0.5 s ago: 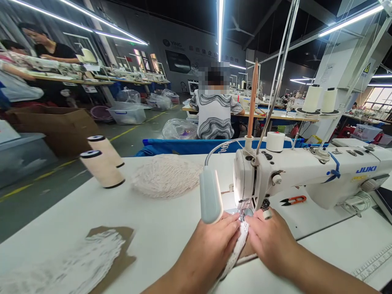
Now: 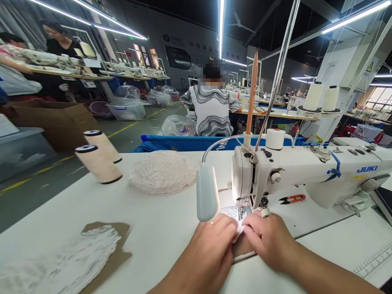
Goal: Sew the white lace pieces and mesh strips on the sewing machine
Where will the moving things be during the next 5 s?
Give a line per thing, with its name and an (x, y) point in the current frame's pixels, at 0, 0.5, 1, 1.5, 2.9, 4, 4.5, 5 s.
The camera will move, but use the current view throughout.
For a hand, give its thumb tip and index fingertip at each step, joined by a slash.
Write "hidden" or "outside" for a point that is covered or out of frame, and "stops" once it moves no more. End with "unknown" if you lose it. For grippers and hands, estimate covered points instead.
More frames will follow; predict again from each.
white lace piece: (235, 220) (232, 224) (235, 227) (234, 219) (224, 239) (245, 231) stops
left hand: (225, 242)/(231, 248) (231, 226)/(236, 235) (230, 241)/(240, 252) (230, 238)/(241, 248) (222, 218)/(218, 232) (230, 241)/(237, 252) (231, 241)/(242, 247) (229, 240)/(243, 243)
right hand: (250, 228)/(246, 236) (248, 222)/(248, 233) (253, 238)/(247, 245) (256, 237)/(251, 245) (233, 262)/(228, 253) (258, 241)/(251, 248) stops

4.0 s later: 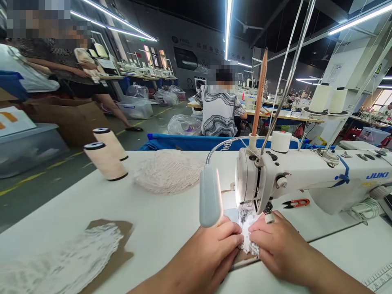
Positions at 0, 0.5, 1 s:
left hand: (232, 245)/(239, 256) (233, 245)/(244, 251) (231, 243)/(245, 247)

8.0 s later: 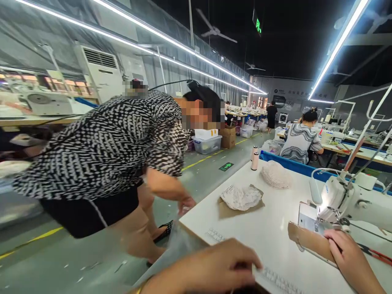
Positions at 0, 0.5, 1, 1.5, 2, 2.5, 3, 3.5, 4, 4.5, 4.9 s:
white lace piece: (241, 197) (246, 196) (248, 194) (255, 193) (304, 261) (314, 253) (319, 255) (321, 262) (322, 256) (321, 250) (321, 248)
left hand: (247, 276)/(255, 270) (246, 204)/(242, 203) (247, 203)/(244, 201) (266, 196)/(263, 201) (294, 238)/(291, 233) (311, 231)/(309, 230) (314, 232)/(311, 241) (316, 244)/(308, 247) (308, 232)/(312, 243) (311, 230)/(313, 237) (310, 228)/(316, 233)
right hand: (329, 239)/(322, 236) (327, 238)/(319, 237) (328, 237)/(320, 238) (327, 240)/(319, 239) (313, 253)/(309, 244) (314, 243)/(316, 238) (318, 237)/(319, 239) (318, 248)/(322, 251) (320, 237)/(318, 234) (322, 239)/(315, 236) (322, 235)/(316, 234)

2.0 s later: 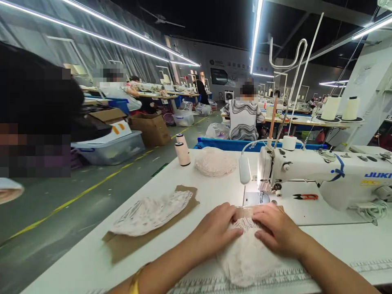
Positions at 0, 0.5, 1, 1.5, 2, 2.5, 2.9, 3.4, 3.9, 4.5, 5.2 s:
white lace piece: (247, 252) (257, 236) (261, 237) (263, 243) (267, 232) (265, 227) (265, 225) (264, 226) (261, 215) (263, 200) (265, 198)
left hand: (238, 229)/(235, 227) (254, 214)/(254, 212) (257, 213)/(256, 223) (260, 224)/(253, 232) (253, 215)/(259, 222) (255, 211)/(259, 215) (255, 209)/(262, 210) (255, 211)/(262, 210) (249, 223)/(253, 227) (251, 212)/(251, 212) (264, 218)/(266, 211)
right hand: (259, 232)/(255, 227) (261, 221)/(261, 216) (261, 216)/(262, 218) (263, 226)/(266, 228) (267, 211)/(264, 209) (268, 212)/(262, 213) (268, 208)/(263, 210) (269, 208)/(263, 209) (262, 239)/(263, 227) (268, 199)/(266, 205) (270, 197)/(272, 204)

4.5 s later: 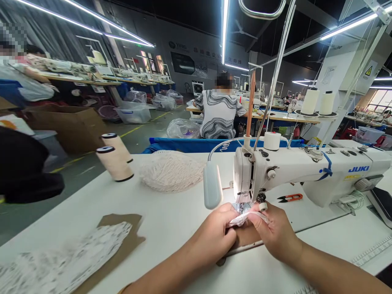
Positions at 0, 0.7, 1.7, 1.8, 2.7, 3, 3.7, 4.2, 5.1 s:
white lace piece: (245, 217) (247, 215) (243, 228) (243, 227) (243, 225) (241, 220) (241, 221) (241, 216) (237, 208)
left hand: (230, 233)/(230, 234) (248, 239)/(249, 228) (236, 245)/(239, 259) (236, 246)/(240, 261) (236, 225)/(240, 238) (237, 224)/(232, 236) (234, 238)/(239, 253) (232, 227)/(242, 235) (232, 221)/(242, 227)
right hand: (252, 214)/(249, 222) (254, 211)/(256, 218) (244, 246)/(258, 252) (245, 249)/(259, 254) (243, 238)/(244, 228) (250, 216)/(247, 224) (258, 247)/(253, 249) (259, 233)/(251, 236) (260, 229)/(250, 232)

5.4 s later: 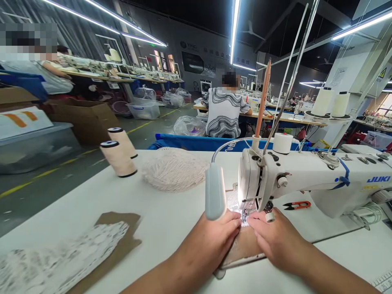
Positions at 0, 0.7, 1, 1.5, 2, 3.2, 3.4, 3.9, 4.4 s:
white lace piece: (240, 210) (242, 249) (248, 247) (246, 241) (244, 229) (240, 211) (240, 210) (231, 228) (222, 261)
left hand: (237, 224)/(243, 231) (229, 235)/(231, 247) (237, 247)/(245, 253) (233, 241)/(242, 246) (239, 251)/(249, 264) (233, 229)/(243, 232) (231, 231)/(243, 224) (223, 229)/(216, 248) (216, 223)/(212, 234)
right hand: (261, 233)/(247, 226) (260, 247)/(257, 256) (262, 248)/(258, 257) (261, 244)/(253, 251) (260, 247)/(251, 253) (263, 234)/(249, 232) (263, 231)/(246, 225) (245, 256)/(224, 247) outside

